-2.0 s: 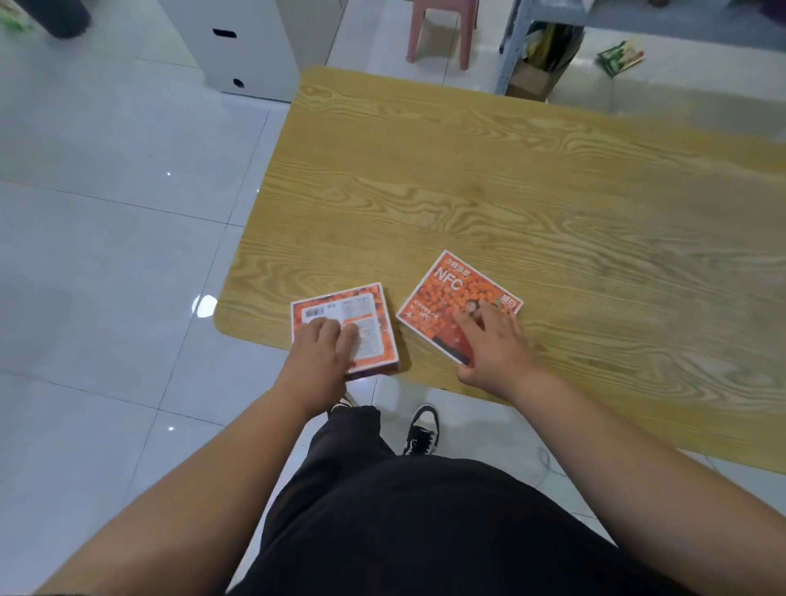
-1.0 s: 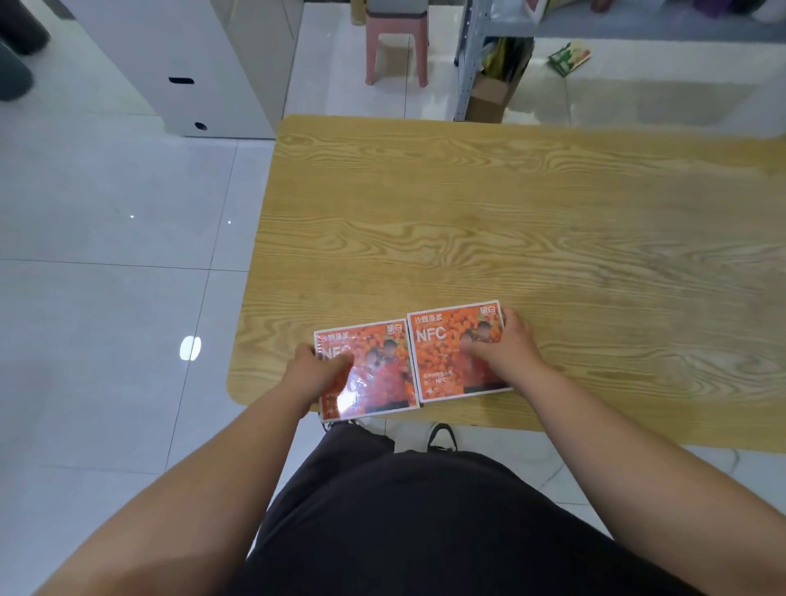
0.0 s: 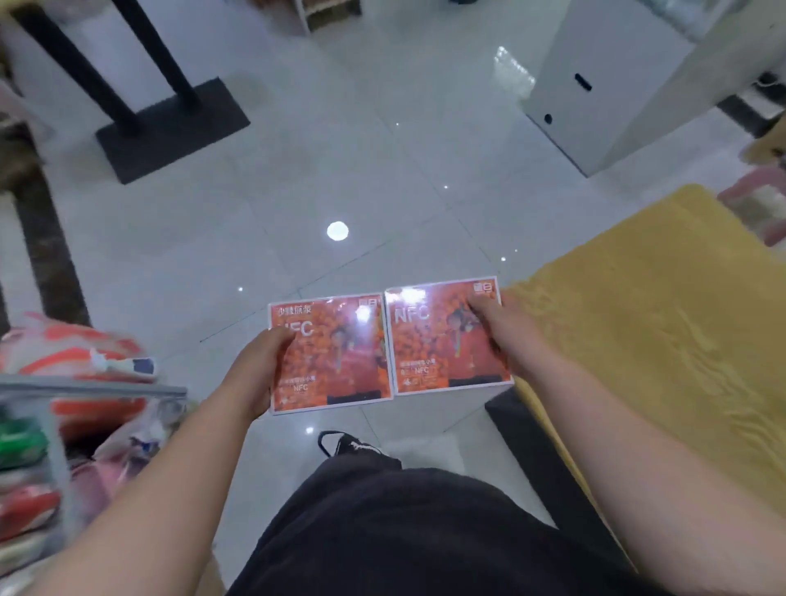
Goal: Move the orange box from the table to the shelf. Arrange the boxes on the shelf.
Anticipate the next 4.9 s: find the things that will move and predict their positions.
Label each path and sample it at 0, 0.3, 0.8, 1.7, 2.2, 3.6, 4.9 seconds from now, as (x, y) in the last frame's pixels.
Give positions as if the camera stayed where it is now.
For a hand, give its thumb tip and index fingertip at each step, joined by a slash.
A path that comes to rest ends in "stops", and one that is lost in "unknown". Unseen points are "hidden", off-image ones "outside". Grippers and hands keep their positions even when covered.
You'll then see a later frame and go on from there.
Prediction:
orange NFC juice box: (330, 351) (139, 351) outside hidden hidden hidden hidden
orange NFC juice box: (448, 335) (264, 285) outside hidden hidden hidden hidden
left hand: (294, 337)/(310, 343) (86, 355)/(103, 352) outside unknown
right hand: (467, 295)/(465, 305) (269, 241)/(283, 253) outside unknown

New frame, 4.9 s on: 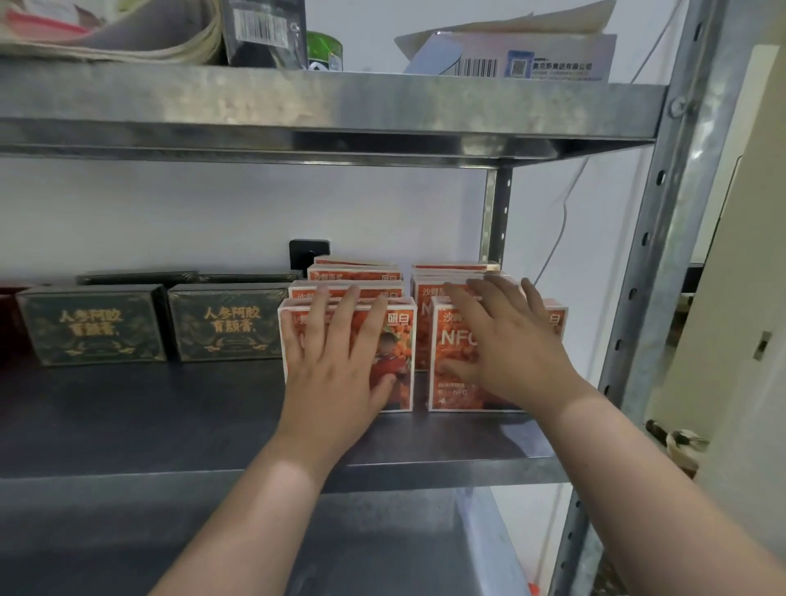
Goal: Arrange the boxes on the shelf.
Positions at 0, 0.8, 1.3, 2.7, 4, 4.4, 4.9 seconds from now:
orange NFC juice box: (495, 356) (439, 366) hidden hidden hidden hidden hidden
left hand: (389, 376)/(374, 298) (104, 452)/(127, 425) outside outside outside outside outside
right hand: (442, 362)/(453, 290) (159, 462)/(166, 454) outside outside outside outside outside

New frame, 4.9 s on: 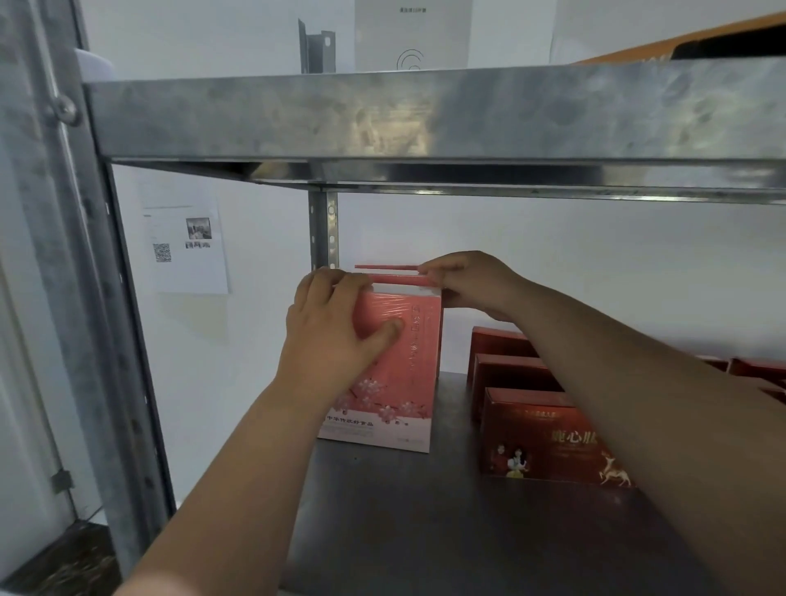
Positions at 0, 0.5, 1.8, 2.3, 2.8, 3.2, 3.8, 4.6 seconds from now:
pink cherry blossom box: (403, 281) (388, 279) (388, 279) (388, 277) (391, 278) (395, 284) stops
left hand: (398, 317)/(365, 279) (384, 326)/(355, 274) (368, 338)/(343, 280) (371, 339)/(343, 278) (370, 341)/(342, 278) (380, 356)/(345, 282) (404, 467)/(398, 453) (403, 482)/(401, 456)
right hand: (428, 275)/(420, 272) (447, 253)/(435, 255) (433, 257)/(425, 261) (425, 273)/(427, 272) (438, 281)/(440, 273) (436, 257)/(428, 269) (428, 318)/(430, 287) (416, 316)/(425, 281)

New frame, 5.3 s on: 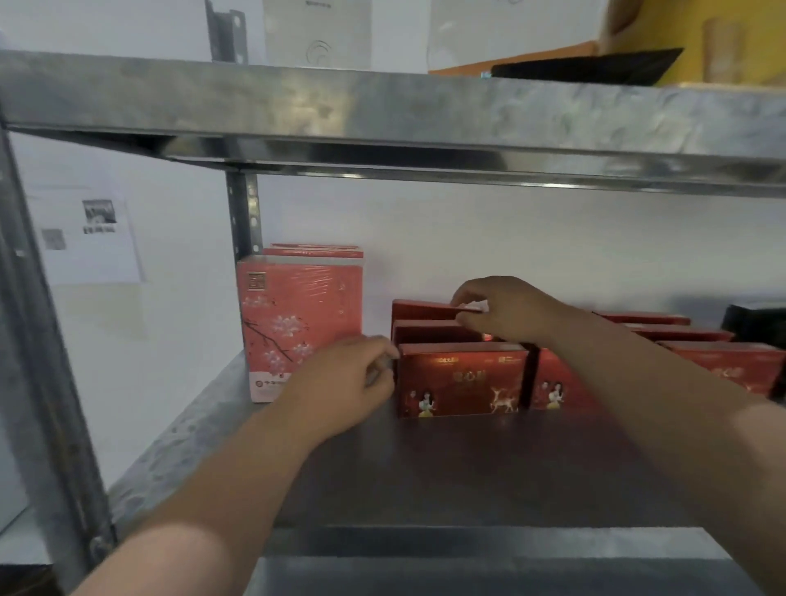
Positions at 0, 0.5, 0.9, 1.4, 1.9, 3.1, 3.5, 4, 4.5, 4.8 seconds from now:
dark red box with gold deer: (559, 347) (559, 347) (559, 347) (559, 347) (559, 347) (563, 332) (552, 331) (551, 331) (547, 326) (547, 326)
dark red box with gold deer: (442, 311) (466, 311) (449, 312) (438, 313) (434, 313) (443, 310) stops
dark red box with gold deer: (549, 316) (549, 316) (549, 314) (538, 315) (535, 314) (526, 311) stops
left hand: (389, 371)/(398, 358) (448, 304)/(452, 289) (437, 310)/(445, 290) (428, 309)/(433, 302) (427, 308)/(432, 303) (448, 337)/(450, 321) (438, 332)/(442, 314) (438, 330)/(443, 312) (467, 309)/(467, 292) (504, 382)/(502, 339)
right hand: (459, 317)/(454, 306) (537, 305)/(523, 294) (549, 319)/(528, 310) (541, 315)/(522, 309) (539, 315)/(520, 309) (550, 336)/(537, 321) (538, 331)/(525, 318) (539, 331)/(526, 317) (537, 318)/(522, 300) (562, 373)/(543, 343)

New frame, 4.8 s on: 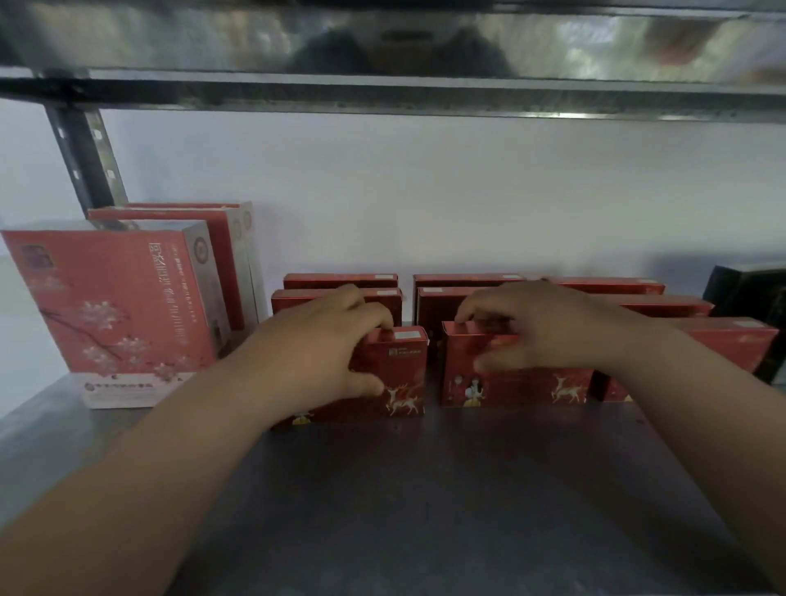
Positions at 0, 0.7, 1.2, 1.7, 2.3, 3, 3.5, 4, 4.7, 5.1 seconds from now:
dark red box with gold deer: (350, 376) (329, 356) stops
dark red box with gold deer: (517, 365) (501, 353) stops
dark red box with gold deer: (608, 286) (608, 286) (608, 286) (608, 286) (608, 286) (608, 286) (608, 286) (639, 288) (667, 289) (754, 299)
left hand: (389, 383)/(396, 324) (355, 366)/(362, 306) (359, 374)/(361, 306) (363, 373)/(366, 308) (361, 372)/(364, 306) (416, 394)/(417, 377) (621, 442)/(605, 410) (613, 445)/(606, 412) (608, 444)/(607, 409) (615, 454)/(615, 416)
right hand: (471, 369)/(457, 326) (455, 366)/(449, 309) (451, 370)/(448, 305) (451, 369)/(450, 305) (452, 371)/(452, 306) (483, 342)/(475, 308) (610, 271)/(594, 263) (611, 291)/(595, 284) (600, 284)/(583, 279) (603, 286)/(586, 279)

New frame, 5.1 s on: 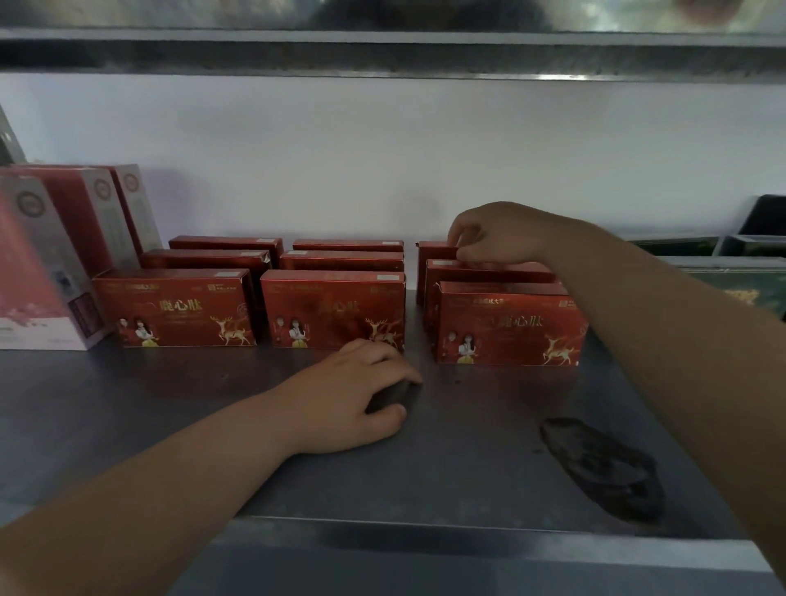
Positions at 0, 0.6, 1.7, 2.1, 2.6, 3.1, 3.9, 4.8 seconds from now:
dark red box with gold deer: (511, 324) (511, 324) (511, 324) (508, 322) (497, 315) stops
dark red box with gold deer: (469, 252) (448, 256) stops
left hand: (406, 406)/(426, 373) (405, 422)/(426, 373) (406, 421)/(425, 372) (405, 422)/(426, 373) (405, 421)/(426, 372) (406, 423)/(427, 373) (352, 336)/(361, 261) (352, 334)/(363, 264)
right hand: (460, 252)/(450, 245) (462, 276)/(450, 254) (456, 265)/(452, 244) (458, 316)/(449, 274) (448, 306)/(448, 263) (444, 308)/(445, 268) (458, 324)/(452, 270) (459, 326)/(454, 273)

